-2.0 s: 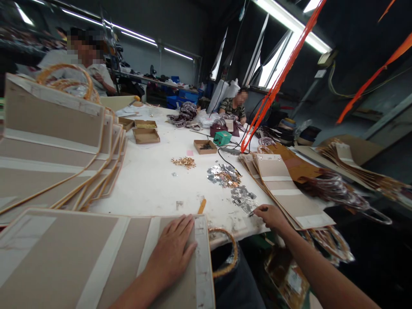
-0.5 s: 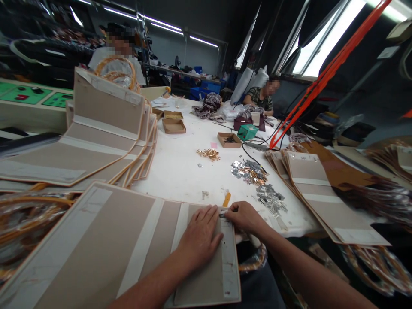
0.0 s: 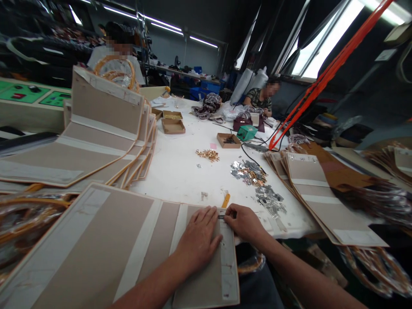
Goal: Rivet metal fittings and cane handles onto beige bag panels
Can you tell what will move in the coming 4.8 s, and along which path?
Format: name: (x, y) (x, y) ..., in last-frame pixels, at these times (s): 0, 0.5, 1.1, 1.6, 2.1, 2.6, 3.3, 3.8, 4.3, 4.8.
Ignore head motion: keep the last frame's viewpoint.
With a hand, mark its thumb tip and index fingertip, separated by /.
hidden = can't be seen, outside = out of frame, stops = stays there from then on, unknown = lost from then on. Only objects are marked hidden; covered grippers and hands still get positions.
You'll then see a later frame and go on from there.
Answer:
beige bag panel with cane handles: (134, 251) (138, 239) (141, 231) (143, 237) (133, 248) (135, 251) (135, 250) (134, 247) stops
square silver metal clasp plate: hidden hidden hidden (233, 174) (235, 184) (226, 241) (225, 242) (226, 241) (225, 244) (225, 246)
right hand: (227, 218)/(228, 219) (244, 182)/(243, 183) (235, 175)/(235, 175) (236, 175)/(236, 175) (237, 187)/(234, 183) (228, 248)/(226, 241) (227, 248)/(225, 242) (227, 245)/(224, 239) (231, 245)/(227, 240) (247, 184)/(248, 200)

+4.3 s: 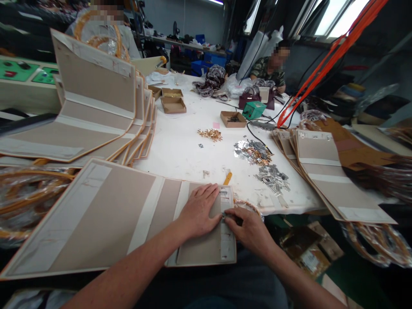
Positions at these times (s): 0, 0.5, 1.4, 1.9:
beige bag panel with cane handles: (136, 215) (138, 215) (137, 220) (142, 222)
small metal punch tool with dark handle: hidden (229, 186) (216, 183) (225, 188)
right hand: (228, 217)/(225, 213) (246, 158)/(246, 175) (214, 166)/(222, 182) (228, 164)/(233, 179)

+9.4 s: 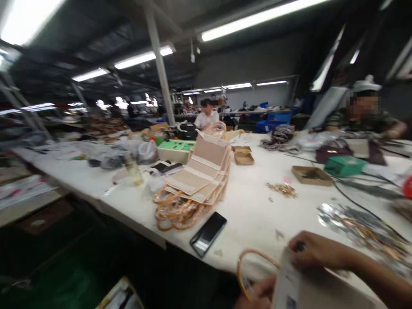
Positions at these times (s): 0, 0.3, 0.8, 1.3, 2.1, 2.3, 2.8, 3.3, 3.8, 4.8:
beige bag panel with cane handles: (335, 294) outside outside outside outside outside outside outside outside outside
small metal punch tool with dark handle: (300, 247) (298, 245) (319, 243) (329, 281) (332, 281) (324, 280) (324, 259) (317, 279) (311, 265) (334, 303)
square silver metal clasp plate: (291, 303) (297, 299) (296, 296) (303, 293) (302, 295) (301, 297) (300, 292) (300, 299) stops
left hand: (258, 284)/(271, 268) (291, 308)/(288, 290) (294, 298)/(290, 300) (297, 288)/(296, 302) (295, 286)/(297, 303) (294, 288)/(296, 304) (295, 290)/(297, 303) (294, 290)/(294, 303) outside/(291, 308) (303, 288)/(293, 253)
right hand: (295, 264)/(288, 263) (294, 258)/(289, 258) (297, 234)/(304, 248) (344, 253)/(342, 273) (336, 259)/(338, 281) (324, 256)/(327, 277) (309, 242)/(316, 266) (302, 254)/(312, 282) (309, 267)/(306, 265) (311, 287)/(307, 274)

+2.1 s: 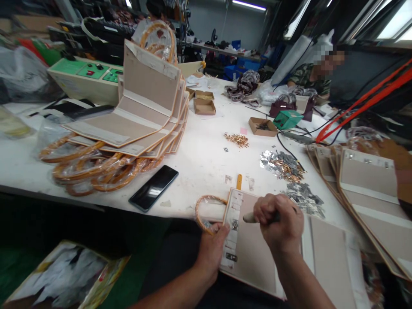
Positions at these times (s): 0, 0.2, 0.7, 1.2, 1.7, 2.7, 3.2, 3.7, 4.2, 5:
beige bag panel with cane handles: (293, 253) (292, 253) (290, 250) (292, 256) (299, 265) (291, 261) (284, 249) (278, 241) (275, 240) (277, 250)
small metal punch tool with dark handle: (261, 216) (255, 217) (262, 204) (250, 217) (246, 201) (255, 223) (257, 223) (280, 201) (290, 191) (246, 194)
small silver metal backing plate: (231, 257) (230, 258) (231, 255) (229, 259) (228, 258) (225, 251) (227, 251) (226, 249) (225, 247) (224, 253)
small silver metal backing plate: hidden hidden hidden hidden hidden hidden hidden hidden (281, 189) (236, 199)
left hand: (230, 222)/(230, 230) (230, 222)/(229, 230) (230, 224)/(230, 230) (230, 224)/(228, 231) (228, 242)/(225, 235) (236, 221)/(234, 195) (233, 216)/(234, 195) (232, 217)/(235, 194) (231, 218)/(235, 195) (235, 224)/(234, 194)
right hand: (269, 199)/(265, 215) (260, 198)/(257, 213) (252, 192)/(252, 210) (242, 200)/(245, 219) (244, 203)/(242, 202) (242, 217)/(241, 208) (240, 218)/(238, 204) (272, 198)/(268, 193) (284, 191)/(283, 190) (239, 198)/(236, 199)

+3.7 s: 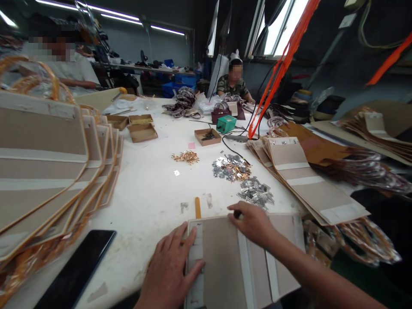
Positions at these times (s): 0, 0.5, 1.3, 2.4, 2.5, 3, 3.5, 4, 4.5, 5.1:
beige bag panel with cane handles: (248, 264) (241, 267) (244, 286) (257, 286) (254, 286) (250, 280) (251, 281) stops
small metal punch tool with dark handle: (239, 215) (247, 195) (204, 226) (211, 224) (213, 219) (208, 224) (199, 224) (199, 231) (204, 225) (207, 225)
small silver metal backing plate: hidden (241, 196) (196, 237) (199, 233) (201, 236) (199, 235) (199, 234) (198, 243) (199, 236) (200, 234)
left hand: (199, 261)/(195, 229) (198, 263)/(196, 231) (203, 271)/(193, 232) (195, 235)/(191, 239) (195, 236)/(191, 238) (194, 234)/(191, 237) (196, 236)/(191, 239) (192, 233)/(189, 241) (193, 231)/(191, 238) (194, 230)/(191, 237)
right hand: (231, 215)/(228, 210) (242, 198)/(242, 196) (199, 236)/(196, 237) (203, 232)/(205, 231) (200, 226)/(209, 229) (213, 198)/(214, 214) (186, 216)/(192, 233) (185, 219)/(193, 238) (195, 214)/(199, 230) (196, 215)/(201, 232)

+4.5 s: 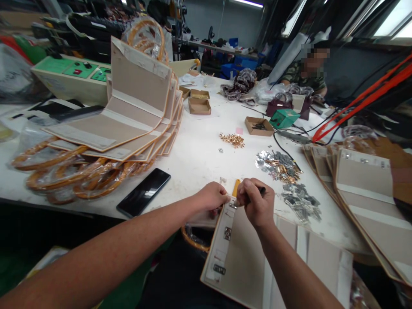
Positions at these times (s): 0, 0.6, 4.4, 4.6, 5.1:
beige bag panel with cane handles: (278, 262) (280, 264) outside stops
beige bag panel with cane handles: (127, 107) (127, 107) (149, 92) (158, 112) (180, 171)
small metal punch tool with dark handle: (251, 196) (260, 195) (277, 212) (259, 203) (255, 217)
left hand: (228, 200)/(226, 204) (229, 199)/(226, 203) (152, 77)/(156, 61) (171, 112)/(179, 100) (223, 218)/(244, 211)
right hand: (245, 183)/(243, 198) (252, 182)/(250, 199) (257, 205)/(251, 195) (248, 196)/(240, 187) (247, 207)/(231, 212)

